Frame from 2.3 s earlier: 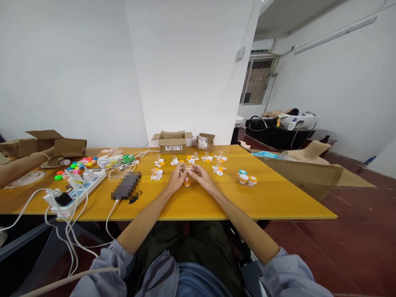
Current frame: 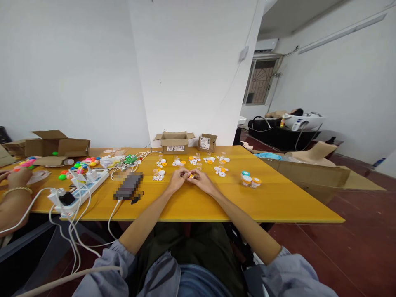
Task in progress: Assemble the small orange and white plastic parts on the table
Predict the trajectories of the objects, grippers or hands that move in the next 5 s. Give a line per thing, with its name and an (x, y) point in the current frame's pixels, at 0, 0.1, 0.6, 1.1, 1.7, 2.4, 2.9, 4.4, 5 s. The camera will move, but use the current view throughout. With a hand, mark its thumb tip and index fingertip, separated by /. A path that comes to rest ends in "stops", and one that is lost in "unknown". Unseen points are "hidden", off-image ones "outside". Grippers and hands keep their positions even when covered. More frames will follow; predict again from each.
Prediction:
left hand: (192, 173)/(190, 175) (192, 173)/(191, 175) (192, 175)/(191, 177) (188, 170)/(188, 171) (189, 173)/(187, 171) (192, 173)/(190, 171) (192, 174)/(191, 169) (193, 174)/(192, 171) (197, 180)/(195, 178)
right hand: (186, 181)/(186, 176) (187, 179)/(187, 176) (187, 179)/(186, 178) (186, 181)/(187, 177) (184, 186)/(184, 181) (190, 172)/(189, 174) (191, 171)/(190, 175) (193, 168)/(194, 180) (198, 165)/(197, 172)

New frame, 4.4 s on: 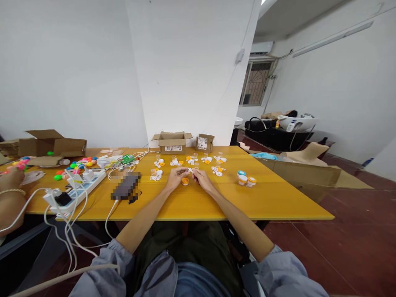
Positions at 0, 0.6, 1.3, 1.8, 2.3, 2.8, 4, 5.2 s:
left hand: (191, 173)/(189, 171) (195, 180)/(193, 178) (189, 173)/(190, 172) (191, 174)/(190, 173) (192, 174)/(193, 172) (191, 174)/(192, 175) (190, 173)/(190, 177) (187, 173)/(187, 178)
right hand: (190, 168)/(191, 180) (195, 165)/(195, 172) (189, 171)/(187, 170) (189, 170)/(191, 177) (189, 169)/(191, 178) (191, 167)/(192, 176) (190, 181)/(188, 179) (192, 178)/(193, 179)

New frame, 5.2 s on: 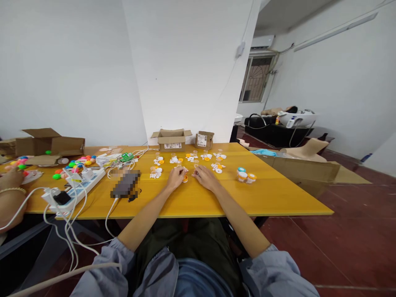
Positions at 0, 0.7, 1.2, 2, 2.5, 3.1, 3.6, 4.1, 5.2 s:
small clear plastic cup: (194, 174) (201, 169) (201, 170) hidden hidden hidden hidden hidden hidden
right hand: (191, 175)/(193, 176) (198, 173)/(196, 168) (196, 174)/(195, 169) (196, 172)/(194, 173) (198, 171)/(194, 171) (198, 172)/(193, 172) (199, 170)/(193, 169) stops

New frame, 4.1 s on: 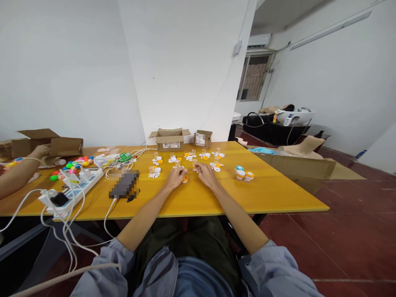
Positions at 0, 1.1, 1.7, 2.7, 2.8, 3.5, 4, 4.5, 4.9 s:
left hand: (186, 171)/(183, 177) (186, 171)/(183, 177) (186, 171)/(183, 178) (187, 171)/(183, 178) (186, 171)/(183, 178) (186, 171)/(185, 178) (186, 171)/(183, 178) (186, 171)/(184, 178) (186, 183)/(189, 179)

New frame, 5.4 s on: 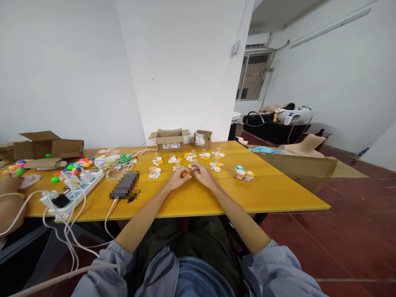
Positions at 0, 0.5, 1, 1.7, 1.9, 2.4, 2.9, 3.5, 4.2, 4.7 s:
left hand: (191, 177)/(190, 175) (190, 173)/(188, 169) (191, 172)/(188, 169) (187, 166)/(187, 168) (185, 163)/(186, 168) (187, 166)/(187, 169) (191, 180)/(192, 176) (187, 172)/(189, 171) stops
right hand: (194, 172)/(188, 168) (184, 177)/(183, 170) (187, 175)/(186, 171) (186, 177)/(187, 171) (187, 177)/(186, 170) (190, 170)/(191, 164) (191, 170)/(192, 163) (186, 175)/(185, 168) stops

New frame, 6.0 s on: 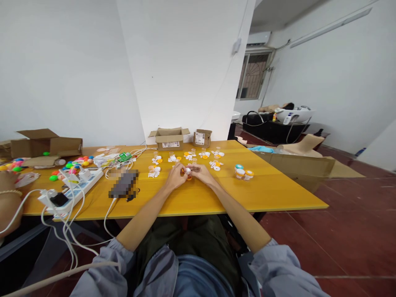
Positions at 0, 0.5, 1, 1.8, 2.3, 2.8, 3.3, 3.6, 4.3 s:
clear cup with white disc: (188, 170) (188, 170) (189, 169) (196, 166) (198, 165) (197, 165) (193, 166) (190, 168) (189, 169)
left hand: (187, 173)/(185, 173) (187, 172)/(186, 173) (188, 172)/(186, 173) (187, 170)/(187, 171) (188, 172)/(191, 173) (191, 173)/(195, 176) (189, 169)/(192, 169) (189, 170)/(192, 170) (187, 169)/(189, 170)
right hand: (186, 174)/(184, 169) (186, 173)/(185, 169) (187, 173)/(185, 168) (195, 168)/(193, 163) (196, 168)/(195, 163) (196, 168)/(194, 164) (192, 169)/(190, 164) (188, 172)/(185, 166) (186, 171)/(183, 167)

